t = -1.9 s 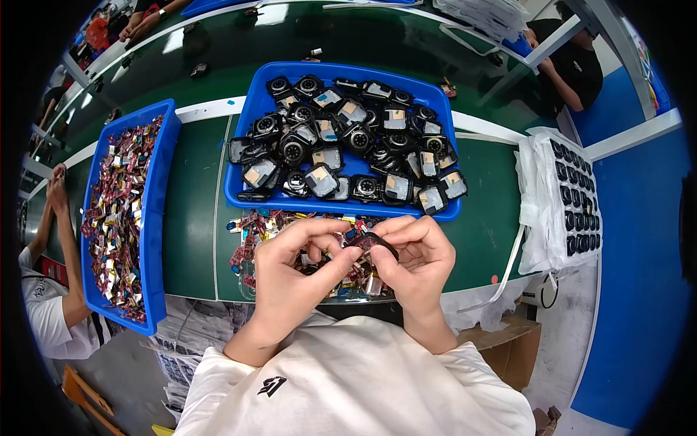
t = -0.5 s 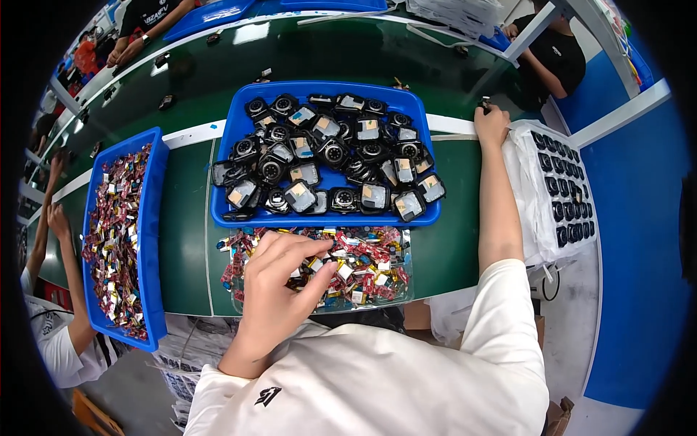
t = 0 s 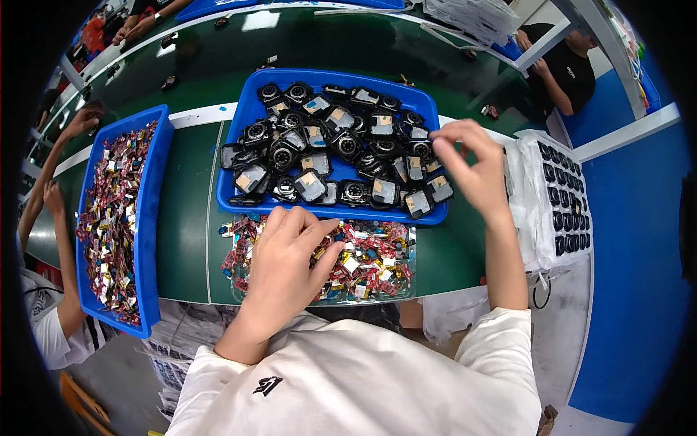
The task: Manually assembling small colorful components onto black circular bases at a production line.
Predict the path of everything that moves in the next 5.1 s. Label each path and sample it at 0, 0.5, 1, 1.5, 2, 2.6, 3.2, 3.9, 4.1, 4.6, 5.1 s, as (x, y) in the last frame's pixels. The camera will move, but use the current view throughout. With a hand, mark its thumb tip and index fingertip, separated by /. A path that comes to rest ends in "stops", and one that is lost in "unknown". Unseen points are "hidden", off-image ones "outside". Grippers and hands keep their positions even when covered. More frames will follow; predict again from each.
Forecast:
black watch case: (418, 203) (418, 203) (418, 203) (418, 203) (418, 203) (418, 203) (418, 203) (362, 239) (352, 239) (354, 234) (373, 240)
red circuit board with battery: hidden (365, 234) (368, 233) (349, 243) (349, 247) (362, 261) (310, 263) (336, 252) (335, 245) (346, 240) (355, 251)
left hand: (331, 245)/(330, 227) (325, 241)/(331, 217) (342, 255)/(341, 226) (337, 253)/(336, 241) (341, 253)/(337, 240) (350, 268)/(346, 256) (336, 264)/(335, 259) (348, 250)/(347, 243) (341, 244)/(340, 237) (345, 245)/(343, 240) (351, 264)/(348, 250)
right hand: (437, 147)/(438, 140) (366, 239)/(370, 229) (382, 233)/(384, 218) (358, 244)/(359, 234) (360, 248)/(361, 237) (372, 265)/(369, 254) (377, 259)/(376, 249) (367, 240)/(373, 216) (354, 250)/(364, 224) (362, 242)/(374, 227) (370, 238)/(376, 218)

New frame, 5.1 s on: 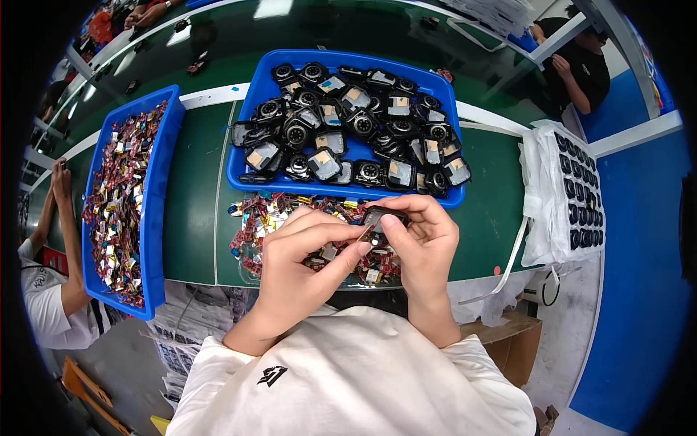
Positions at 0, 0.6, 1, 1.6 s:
black watch case: (386, 221) (376, 225) (380, 290) (506, 89)
red circuit board with battery: (367, 232) (359, 224) (372, 307) (505, 93)
left hand: (362, 245)/(359, 231) (362, 235)/(349, 222) (370, 287)/(371, 272) (345, 248)/(351, 228)
right hand: (382, 219)/(389, 199) (374, 233)/(390, 220) (389, 301)/(382, 295) (498, 92)/(511, 89)

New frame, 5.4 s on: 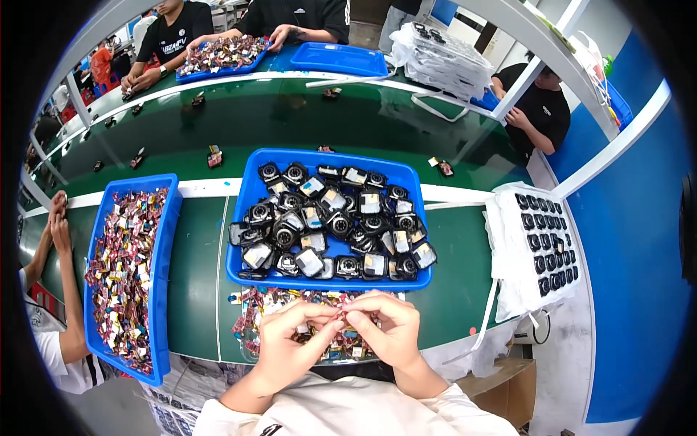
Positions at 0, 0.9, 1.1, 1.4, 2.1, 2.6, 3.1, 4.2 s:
black watch case: (424, 255) (424, 255) (424, 255) (424, 255) (424, 255) (424, 255) (424, 255) (359, 313)
red circuit board with battery: (341, 314) (336, 302) (337, 320) (351, 332) (343, 341) (348, 349) (337, 344) (340, 336)
left hand: (337, 324)/(334, 310) (330, 323)/(334, 306) (328, 327)/(327, 316) (342, 334)/(338, 327) (334, 340)/(335, 332) (341, 351)/(341, 345) (336, 342)/(333, 335) (336, 334)/(334, 329)
right hand: (348, 314)/(346, 306) (350, 315)/(352, 295) (346, 323)/(342, 311) (359, 327)/(362, 318) (345, 343)/(348, 332) (350, 343)/(351, 338) (366, 321)/(372, 322) (355, 314)/(355, 291)

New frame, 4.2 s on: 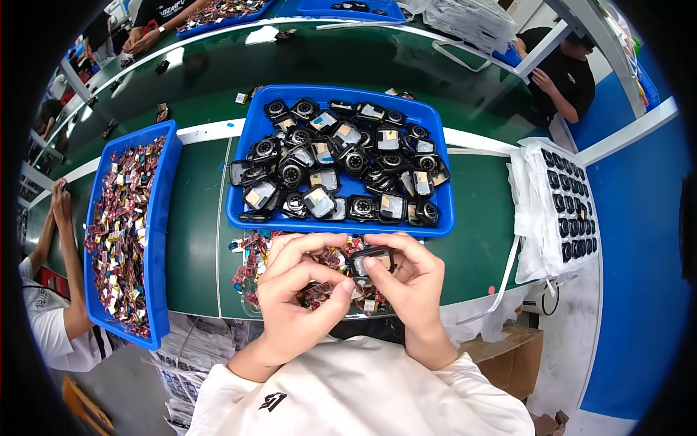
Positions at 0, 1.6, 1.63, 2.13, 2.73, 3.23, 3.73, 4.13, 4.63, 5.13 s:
black watch case: (372, 262) (364, 269) (364, 269) (363, 274) (430, 169) (486, 124) (479, 126) (470, 101) stops
red circuit board with battery: (351, 288) (347, 281) (347, 281) (343, 275) (426, 183) (481, 123) (487, 137) (476, 105) stops
left hand: (346, 286)/(343, 280) (348, 287)/(346, 284) (347, 286)/(345, 283) (350, 281)/(340, 277) (337, 289)/(336, 271) (311, 280)/(305, 263) (325, 254)/(330, 247) (322, 265)/(322, 261) (334, 277)/(332, 273) (336, 273)/(329, 273)
right hand: (368, 263)/(369, 236) (363, 273)/(370, 261) (363, 274)/(371, 262) (358, 282)/(377, 267) (442, 162)/(444, 152) (491, 123)/(503, 123) (478, 131)/(483, 126) (349, 275)/(353, 248) (354, 270)/(356, 261) (359, 266)/(355, 252)

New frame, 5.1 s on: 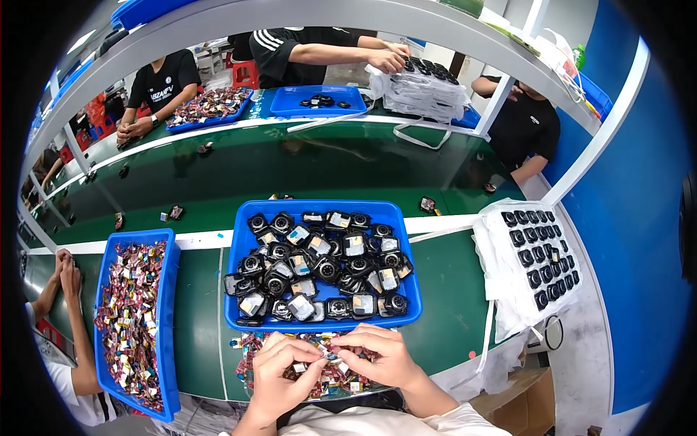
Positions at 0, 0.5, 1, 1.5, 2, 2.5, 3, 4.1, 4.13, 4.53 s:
black watch case: (374, 282) (374, 282) (374, 282) (374, 282) (374, 282) (374, 282) (339, 354) (330, 359) stops
red circuit board with battery: (329, 350) (330, 351) (336, 368) (343, 381) (308, 372) (312, 380) (326, 370) (321, 364) (321, 364) (330, 366)
left hand: (322, 362)/(315, 362) (327, 362)/(323, 356) (328, 365)/(325, 360) (332, 379)/(331, 374) (309, 367)/(305, 363) (312, 375)/(309, 372) (328, 369)/(326, 363) (316, 361)/(315, 357) (315, 361)/(315, 357) (326, 365)/(323, 356)
right hand: (341, 355)/(336, 344) (340, 355)/(335, 344) (344, 370)/(347, 365) (342, 371)/(345, 368) (346, 348)/(339, 328) (393, 283)/(398, 263) (344, 358)/(337, 334) (335, 359)/(331, 343) (335, 359)/(331, 343) (341, 351)/(335, 341)

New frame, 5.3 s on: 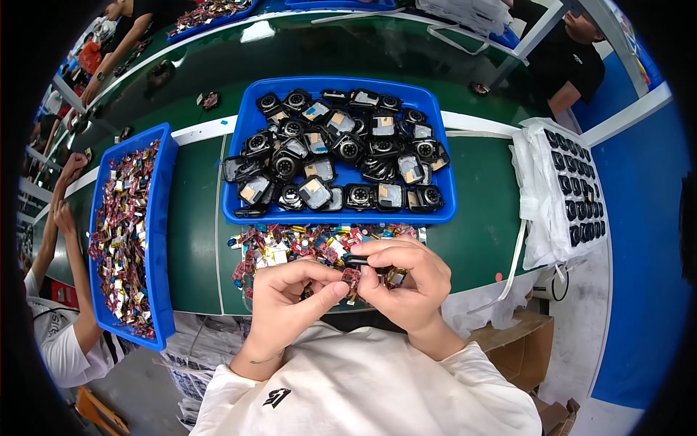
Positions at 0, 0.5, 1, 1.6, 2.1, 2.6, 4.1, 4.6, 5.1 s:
black watch case: (365, 263) (363, 265) (360, 265) (357, 294) (387, 250) (505, 92) hidden (492, 110) (492, 110)
red circuit board with battery: (351, 279) (349, 266) (351, 268) (347, 312) (373, 259) (509, 88) hidden (495, 113) (495, 113)
red circuit board with battery: hidden hidden hidden hidden hidden hidden (330, 253) (344, 263) (345, 271)
left hand: (343, 286)/(340, 275) (342, 272)/(334, 266) (350, 279)/(336, 266) (346, 295)/(348, 279) (320, 270)/(308, 219) (222, 224)/(215, 209) (331, 263)/(322, 248) (337, 275)/(340, 252) (340, 279)/(322, 226)
right hand: (361, 263)/(372, 259) (354, 274)/(369, 260) (357, 264)/(366, 251) (369, 310)/(360, 299) (395, 262)/(390, 257) (485, 96)/(505, 92) (492, 90)/(491, 89) (365, 276)/(364, 245) (358, 269)/(361, 256)

